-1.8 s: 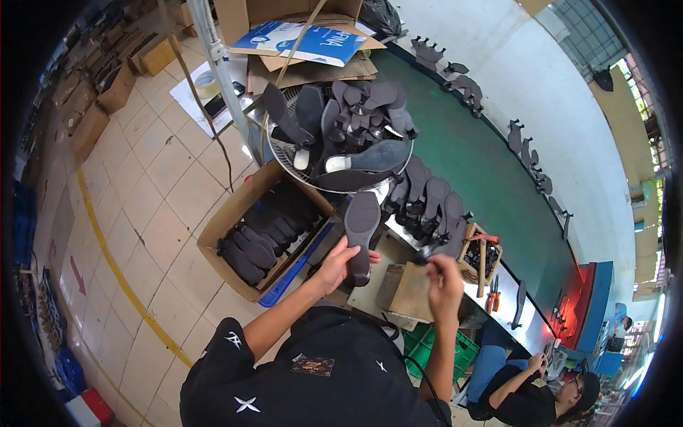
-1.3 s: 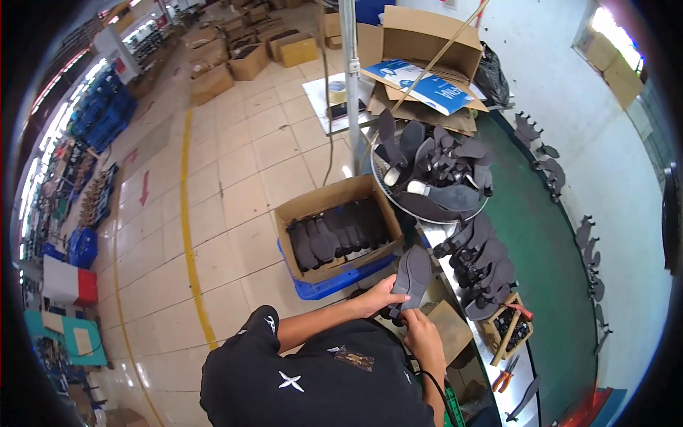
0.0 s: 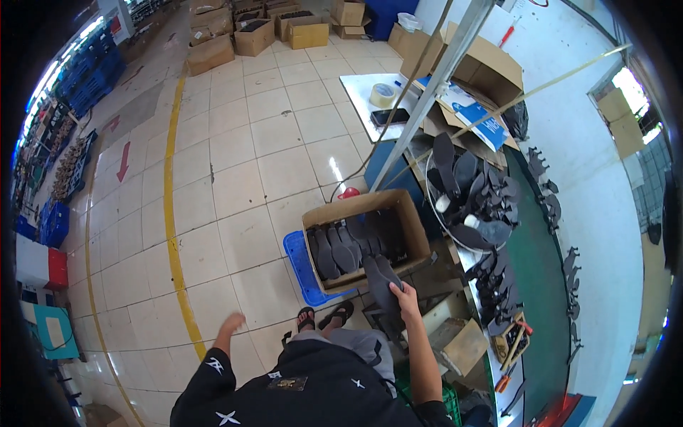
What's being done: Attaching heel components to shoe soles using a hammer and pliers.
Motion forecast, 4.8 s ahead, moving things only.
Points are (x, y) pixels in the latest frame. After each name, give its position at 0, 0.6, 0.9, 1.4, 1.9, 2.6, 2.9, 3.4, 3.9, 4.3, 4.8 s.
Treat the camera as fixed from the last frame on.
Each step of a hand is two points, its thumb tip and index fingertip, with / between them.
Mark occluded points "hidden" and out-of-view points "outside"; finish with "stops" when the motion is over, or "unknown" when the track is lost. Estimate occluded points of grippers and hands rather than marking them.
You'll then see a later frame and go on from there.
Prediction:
dark heeled shoe sole: (378, 284) (365, 237) stops
dark heeled shoe sole: (388, 280) (370, 236) (374, 235) (378, 231) stops
dark heeled shoe sole: hidden hidden hidden hidden hidden (511, 302) (512, 311) (524, 302) (514, 280) (447, 275) (373, 301)
dark heeled shoe sole: hidden hidden hidden hidden hidden hidden hidden (517, 319) (512, 313) (456, 285) (382, 294)
left hand: (246, 319)/(245, 322) (251, 362)/(248, 363) (238, 343)/(239, 348) (271, 263)/(274, 260) (308, 328)/(311, 325) (485, 276)/(485, 272) (487, 289)/(495, 276) (505, 293)/(511, 289) (505, 293)/(505, 288) (436, 301)/(441, 284) (339, 272)/(345, 270)
right hand: (391, 283)/(388, 283) (358, 248)/(368, 248) (370, 254)/(381, 245) (375, 404)/(375, 403) (355, 395)/(352, 392) (491, 319)/(497, 317) (500, 329)/(505, 327) (518, 302)/(516, 298) (511, 324)/(510, 319) (446, 293)/(475, 291) (388, 303)/(389, 299)

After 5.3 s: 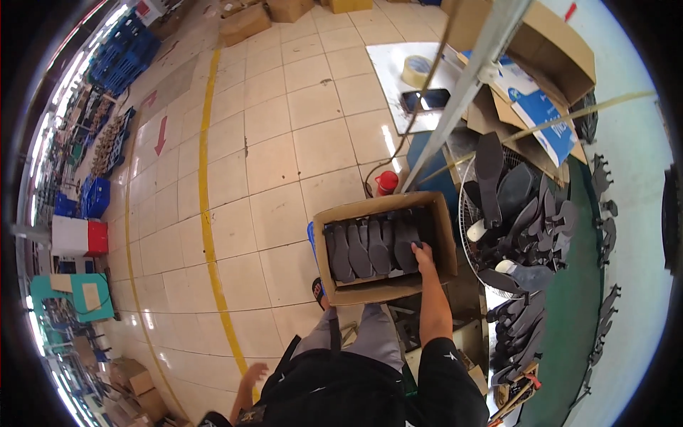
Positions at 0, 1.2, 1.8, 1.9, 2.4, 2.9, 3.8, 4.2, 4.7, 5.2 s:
dark heeled shoe sole: hidden (531, 364) (524, 350) (523, 351) (544, 377) (535, 302) (409, 314) (382, 321) (409, 245) (392, 242)
dark heeled shoe sole: hidden hidden hidden hidden (530, 338) (528, 325) (419, 313) (392, 318) (420, 239) (405, 239)
left hand: (262, 364)/(264, 363) (470, 296)/(471, 297) (506, 319)/(507, 307) (509, 319)/(508, 304) (532, 325)/(539, 314) (524, 324)/(526, 317) (392, 335)/(409, 316) (371, 313)/(384, 302) (278, 331)/(280, 328) (297, 270)/(297, 267)
right hand: (411, 242)/(413, 240) (513, 390)/(508, 389) (495, 368)/(501, 369) (497, 371)/(503, 371) (512, 395)/(517, 396) (519, 328)/(523, 336) (408, 337)/(429, 320) (405, 330)/(407, 319) (415, 244)/(425, 245) (407, 251)/(410, 248)

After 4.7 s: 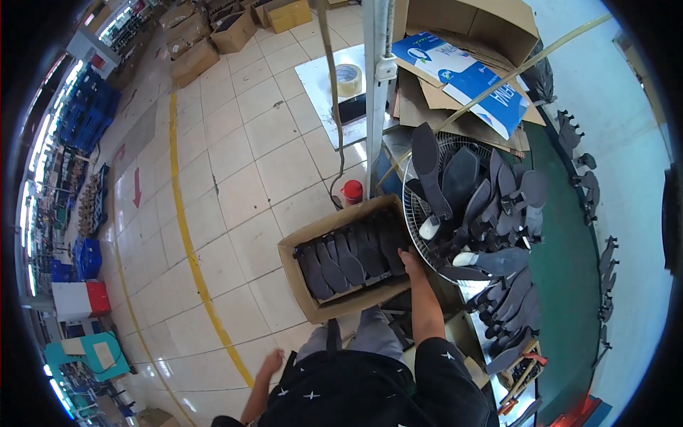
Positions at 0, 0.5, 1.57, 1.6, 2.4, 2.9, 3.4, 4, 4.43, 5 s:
blue and white cardboard sheet: (461, 81) (461, 81) (501, 297) (474, 318) (363, 257) (362, 254) (353, 255) (357, 261) stops
dark heeled shoe sole: (392, 250) (370, 252) hidden hidden hidden hidden hidden hidden hidden hidden
dark heeled shoe sole: (400, 242) (382, 247) hidden hidden hidden hidden hidden hidden hidden hidden
dark heeled shoe sole: hidden hidden hidden hidden hidden hidden hidden (522, 299) (522, 299) (517, 283)
left hand: (281, 353)/(283, 350) (278, 297)/(279, 294) (484, 256)/(523, 273) (443, 289)/(482, 306) (263, 292)/(252, 277) (280, 350)/(274, 345) (264, 353)/(261, 352) (276, 316)/(272, 314) (473, 307)/(475, 300) (497, 300)/(496, 282)
right hand: (395, 248)/(407, 246) (386, 258)/(390, 254) (486, 344)/(476, 321) (495, 346)/(485, 320) (377, 271)/(378, 264) (384, 266)/(384, 262) (373, 267)/(377, 271) (436, 323)/(426, 320) (516, 356)/(516, 351) (503, 328)/(507, 328)

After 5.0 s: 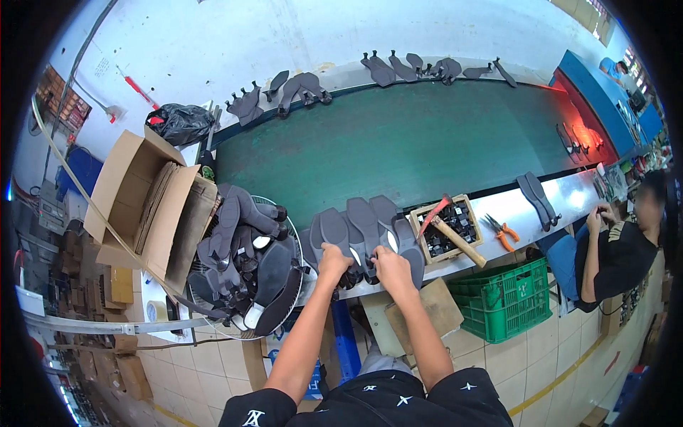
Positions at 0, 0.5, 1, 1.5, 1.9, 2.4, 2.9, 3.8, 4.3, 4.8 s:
dark heeled shoe sole: (336, 234) (308, 268) (281, 394) (294, 393) (303, 384) (302, 387) (295, 391) stops
dark heeled shoe sole: (365, 224) (334, 272) (274, 383) (285, 387) (296, 378) (294, 382) stops
dark heeled shoe sole: (410, 254) (410, 254) (410, 254) (410, 254) (410, 254) (410, 254) (410, 254) (415, 255) (348, 275) (316, 339)
left hand: (349, 258)/(333, 254) (340, 291)/(333, 273) (317, 395)/(296, 379) (316, 411)/(316, 406) outside/(426, 424) outside (309, 425)/(304, 421) (352, 263)/(356, 236) (346, 301)/(350, 284) (323, 351)/(318, 334)
right hand: (375, 262)/(378, 255) (360, 315)/(362, 307) (312, 386)/(310, 379) (301, 380)/(301, 380) (313, 373)/(313, 373) (310, 374)/(313, 366) (340, 349)/(345, 347) (431, 266)/(440, 251) (401, 248)/(408, 245) (393, 261)/(391, 255)

